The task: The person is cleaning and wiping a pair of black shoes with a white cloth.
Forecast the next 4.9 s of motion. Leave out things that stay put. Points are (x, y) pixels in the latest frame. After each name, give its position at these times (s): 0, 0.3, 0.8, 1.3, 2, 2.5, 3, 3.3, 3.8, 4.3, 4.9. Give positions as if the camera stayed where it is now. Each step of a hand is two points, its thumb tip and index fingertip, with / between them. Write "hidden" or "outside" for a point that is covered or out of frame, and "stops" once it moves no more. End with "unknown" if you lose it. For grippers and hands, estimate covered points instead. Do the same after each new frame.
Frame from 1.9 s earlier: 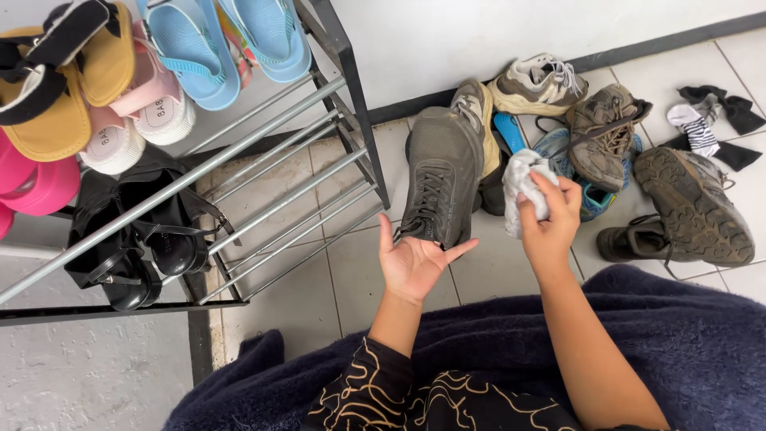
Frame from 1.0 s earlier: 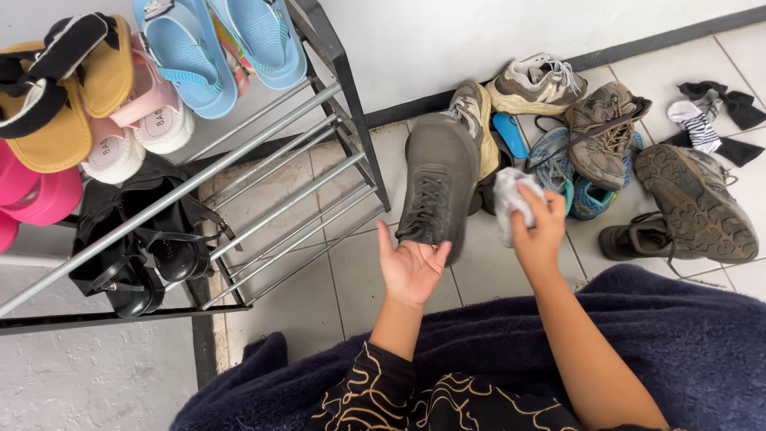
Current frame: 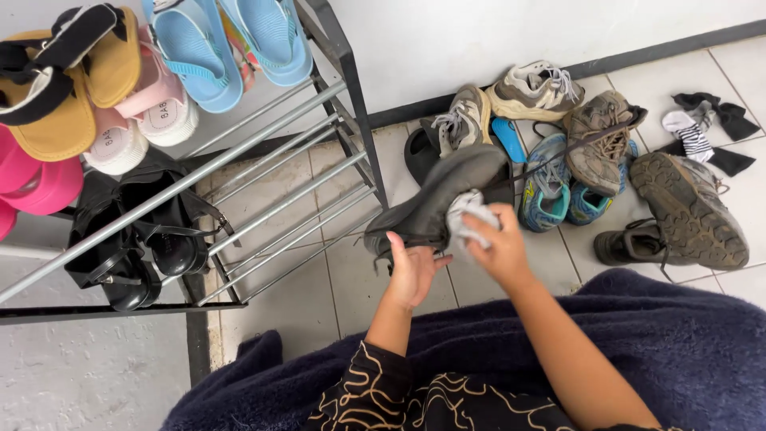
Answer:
black lace-up sneaker: (436, 204) (419, 203) (416, 207) (431, 238) (419, 229) (415, 239) (438, 227) (433, 232) (426, 188) (461, 203) (441, 224)
white cloth: (469, 219) (521, 200) (441, 220) (447, 212) (488, 189) (510, 170) (474, 215) (468, 225) (448, 220) (504, 137) (508, 164)
left hand: (384, 232)/(433, 212) (424, 221)/(422, 212) (448, 262)/(432, 255) (452, 278)/(440, 272) (434, 265)/(434, 247) (440, 269)/(443, 259) (430, 273)/(439, 236) (418, 242)/(419, 226) (421, 237)/(423, 223) (427, 239)/(431, 229) (397, 242)/(374, 257)
right hand: (471, 236)/(465, 214) (521, 204)/(525, 179) (455, 237)/(446, 209) (463, 215)/(454, 189) (488, 202)/(482, 176) (513, 171)/(510, 150) (470, 213)/(465, 193) (464, 224)/(460, 205) (450, 233)/(446, 205) (495, 146)/(499, 119) (499, 177)/(504, 148)

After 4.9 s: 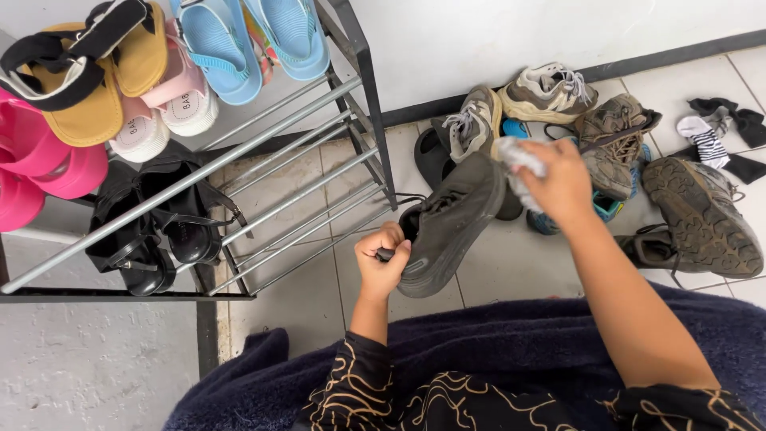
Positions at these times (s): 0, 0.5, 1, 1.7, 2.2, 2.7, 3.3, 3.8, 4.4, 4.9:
black lace-up sneaker: (452, 224) (433, 218) (453, 186) (480, 208) (450, 216) (450, 210) (454, 200) (458, 188) (488, 173) (457, 191)
white cloth: (521, 165) (509, 187) (420, 253) (532, 226) (604, 159) (406, 293) (600, 165) (506, 212) (513, 214) (486, 226)
left hand: (407, 241)/(384, 256) (375, 238)/(366, 256) (413, 236)/(425, 231) (432, 241)/(435, 237) (365, 228)/(383, 224) (381, 236)/(401, 231) (388, 219)/(408, 211) (478, 291)/(477, 289) (450, 240)/(454, 226) (431, 238)/(439, 226)
right hand: (511, 178)/(516, 149) (503, 188)/(509, 162) (430, 275)/(416, 262) (551, 172)/(559, 152) (613, 152)/(618, 135) (423, 307)/(420, 286) (607, 160)/(620, 144) (486, 220)/(499, 184) (497, 202)/(520, 183) (471, 216)/(490, 187)

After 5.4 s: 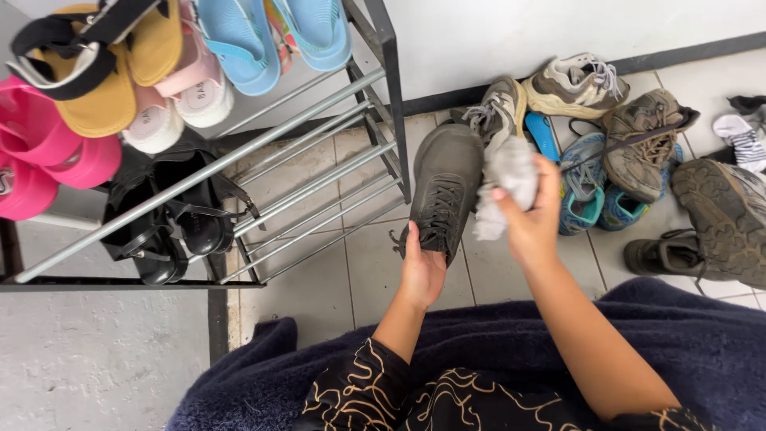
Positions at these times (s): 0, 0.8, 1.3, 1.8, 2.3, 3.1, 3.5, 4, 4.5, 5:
black lace-up sneaker: (444, 192) (428, 179) (458, 201) (459, 201) (463, 206) (466, 209) (456, 217) (448, 215) (459, 227) (459, 217)
white cloth: (506, 182) (465, 192) (547, 139) (520, 137) (528, 152) (569, 167) (466, 203) (466, 210) (496, 159) (496, 151)
left hand: (409, 222)/(438, 206) (386, 215)/(428, 194) (399, 217)/(457, 207) (391, 232)/(456, 213) (398, 231)/(455, 218) (406, 227)/(462, 217) (409, 231)/(461, 219) (416, 238)/(458, 238) (486, 286)/(479, 238) (446, 252)/(458, 230)
right hand: (493, 191)/(526, 157) (457, 215)/(461, 186) (541, 148)/(554, 122) (510, 172)/(500, 146) (522, 156)/(531, 131) (578, 152)/(536, 137) (472, 221)/(480, 176) (463, 227)/(475, 192) (505, 176)/(492, 150) (503, 173)/(491, 145)

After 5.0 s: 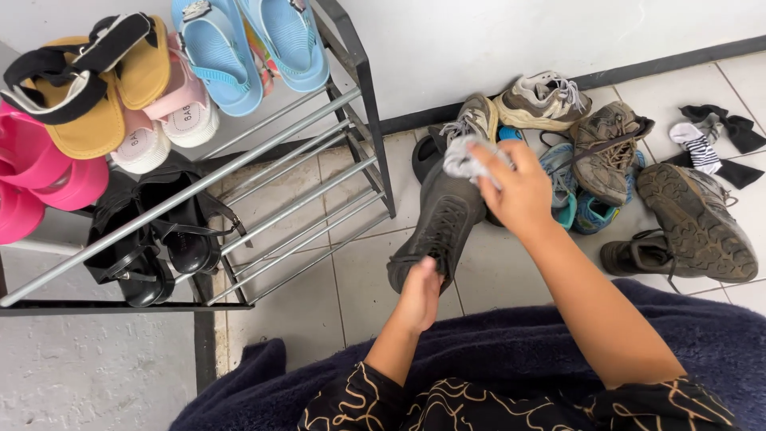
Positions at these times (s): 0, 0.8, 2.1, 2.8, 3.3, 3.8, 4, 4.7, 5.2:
black lace-up sneaker: (442, 225) (441, 200) (423, 195) (416, 205) (445, 228) (419, 230) (421, 234) (431, 218) (424, 216)
white cloth: (472, 159) (428, 276) (420, 247) (444, 269) (463, 232) (411, 265) (459, 212) (468, 188) (467, 204)
left hand: (431, 259)/(442, 237) (374, 254)/(449, 245) (350, 246)/(421, 225) (356, 235)/(415, 211) (475, 294)/(462, 243) (465, 273)/(458, 244) (473, 290)/(459, 254) (393, 260)/(434, 230) (393, 260)/(425, 230)
right hand: (479, 179)/(466, 154) (445, 290)/(406, 230) (432, 260)/(418, 238) (453, 282)/(436, 270) (470, 245)/(466, 229) (418, 285)/(403, 258) (474, 229)/(466, 202) (488, 202)/(477, 179) (474, 219)/(466, 194)

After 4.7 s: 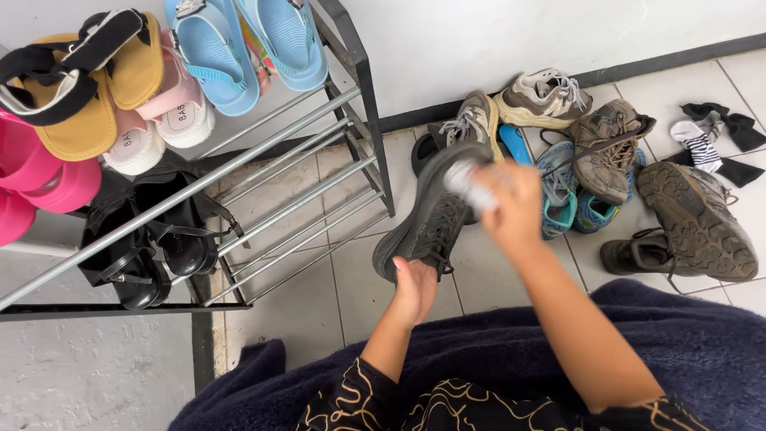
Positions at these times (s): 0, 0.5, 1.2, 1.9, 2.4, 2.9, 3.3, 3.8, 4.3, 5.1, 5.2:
black lace-up sneaker: (431, 215) (423, 213) (411, 203) (419, 214) (424, 209) (428, 218) (436, 220) (423, 236) (413, 241) (433, 223) (440, 214)
white cloth: (468, 184) (468, 201) (456, 256) (461, 245) (447, 311) (462, 216) (453, 227) (522, 181) (439, 230) (527, 163) (524, 158)
left hand: (393, 258)/(434, 227) (393, 257)/(424, 227) (339, 238)/(403, 212) (347, 239)/(414, 224) (353, 232)/(420, 215) (386, 242)/(431, 219) (413, 246)/(448, 228) (478, 283)/(456, 237) (472, 292)/(453, 242) (427, 256)/(431, 226) (391, 243)/(434, 218)
right hand: (488, 199)/(478, 176) (474, 216)/(466, 191) (464, 267)/(453, 248) (465, 255)/(464, 230) (462, 317)/(441, 301) (473, 224)/(475, 194) (468, 238)/(477, 208) (519, 180)/(540, 149) (457, 240)/(446, 210) (524, 164)/(531, 134) (528, 157)/(541, 127)

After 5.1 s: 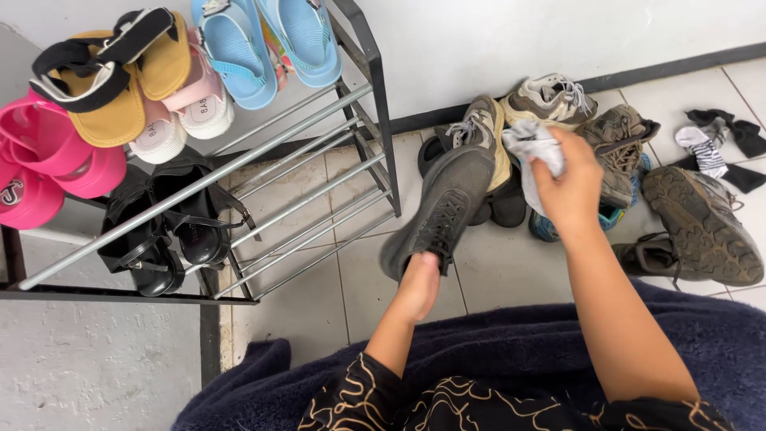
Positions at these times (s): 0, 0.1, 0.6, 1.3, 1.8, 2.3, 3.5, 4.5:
black lace-up sneaker: (442, 213) (449, 204) (436, 191) (426, 216) (436, 228) (431, 216) stops
white cloth: (535, 156) (533, 151) (441, 270) (473, 228) (474, 238) (489, 231) stops
left hand: (434, 251)/(437, 223) (398, 236)/(440, 214) (364, 234)/(431, 218) (401, 229)/(420, 217) (423, 246)/(425, 243) (441, 250)/(434, 249) (416, 227)/(421, 226) (424, 228)/(422, 230)
right hand: (531, 161)/(538, 132) (536, 155)/(549, 125) (460, 285)/(438, 260) (480, 238)/(480, 213) (475, 253)/(472, 234) (450, 243)/(451, 235) (447, 233)/(437, 230) (430, 232)/(429, 226)

